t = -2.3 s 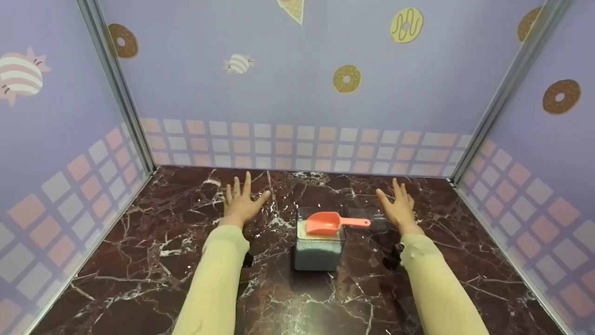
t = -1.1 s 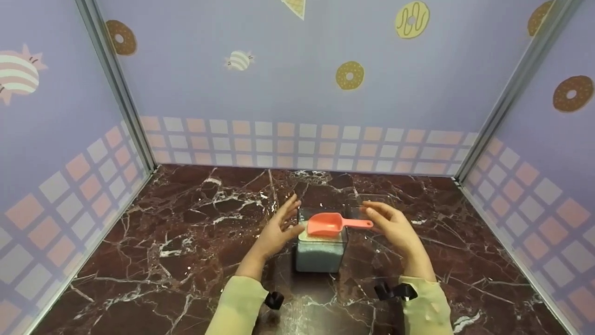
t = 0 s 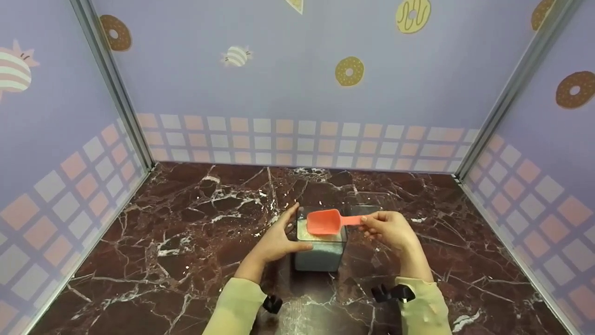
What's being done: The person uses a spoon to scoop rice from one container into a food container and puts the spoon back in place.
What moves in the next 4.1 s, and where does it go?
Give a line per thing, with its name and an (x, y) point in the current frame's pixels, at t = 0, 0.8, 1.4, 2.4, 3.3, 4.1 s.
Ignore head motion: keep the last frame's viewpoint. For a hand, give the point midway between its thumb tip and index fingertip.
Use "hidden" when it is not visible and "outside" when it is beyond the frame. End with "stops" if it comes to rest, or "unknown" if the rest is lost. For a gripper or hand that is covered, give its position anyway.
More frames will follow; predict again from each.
orange-red plastic scoop: (333, 221) (346, 214) (335, 223) (327, 225) (333, 221) (334, 217)
right hand: (357, 218) (370, 203) (356, 209) (346, 215) (353, 212) (353, 211)

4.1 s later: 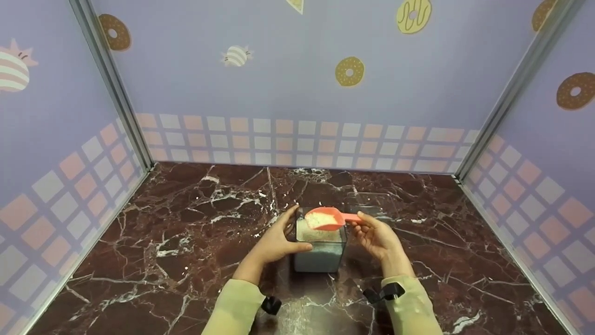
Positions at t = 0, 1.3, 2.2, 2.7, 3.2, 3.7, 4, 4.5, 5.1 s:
orange-red plastic scoop: (334, 218) (383, 206) (394, 206) (391, 205) (390, 196) (365, 197) (350, 207) (340, 220) (333, 224)
right hand: (353, 212) (401, 208) (402, 206) (406, 208) (410, 204) (394, 195) (377, 201) (351, 213) (352, 211)

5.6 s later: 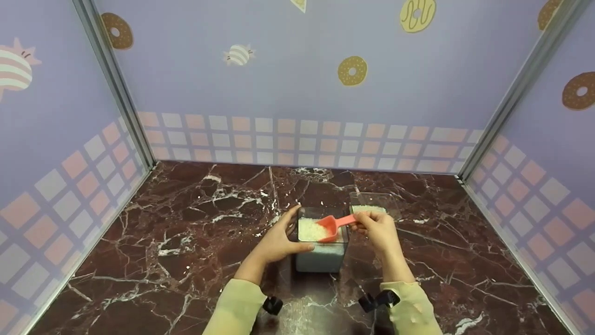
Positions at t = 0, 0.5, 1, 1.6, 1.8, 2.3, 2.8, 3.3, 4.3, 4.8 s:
orange-red plastic scoop: (331, 225) (332, 222) (335, 219) (337, 215) (338, 214) (366, 201) (388, 201) (390, 207) (398, 207) (394, 205)
right hand: (351, 213) (353, 211) (358, 209) (356, 212) (358, 211) (386, 203) (409, 207) (409, 210) (411, 206) (406, 205)

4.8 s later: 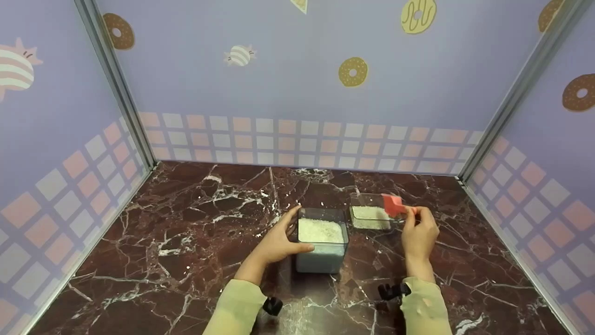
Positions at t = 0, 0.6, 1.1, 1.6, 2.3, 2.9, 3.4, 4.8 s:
orange-red plastic scoop: (394, 206) (389, 206) (388, 193) (368, 196) (341, 218) (327, 226) (321, 227) (335, 217)
right hand: (406, 206) (403, 205) (413, 200) (398, 194) (357, 209) (347, 212) (343, 215) (355, 213)

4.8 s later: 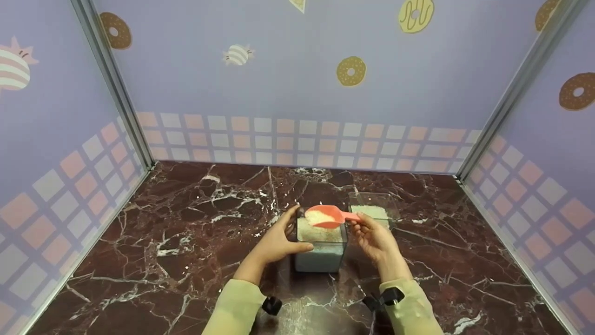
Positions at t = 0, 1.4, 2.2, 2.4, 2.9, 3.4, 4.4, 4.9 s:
orange-red plastic scoop: (334, 216) (384, 206) (381, 205) (381, 205) (376, 205) (381, 192) (333, 226) (334, 225)
right hand: (354, 212) (403, 208) (394, 204) (393, 204) (389, 204) (406, 195) (340, 216) (351, 211)

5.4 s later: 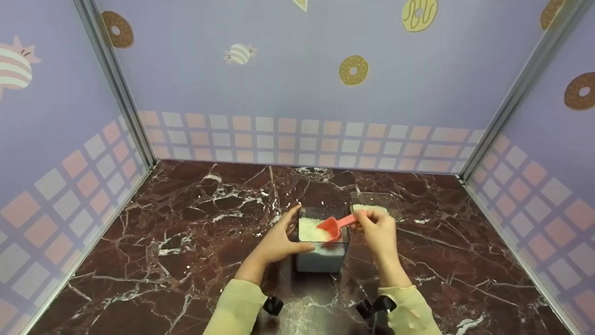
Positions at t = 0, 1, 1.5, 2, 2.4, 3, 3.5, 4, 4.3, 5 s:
orange-red plastic scoop: (333, 226) (332, 227) (333, 224) (336, 221) (342, 217) (369, 203) (393, 204) (394, 207) (398, 207) (394, 200)
right hand: (353, 211) (352, 215) (355, 213) (358, 212) (366, 209) (394, 204) (414, 207) (413, 206) (410, 207) (417, 200)

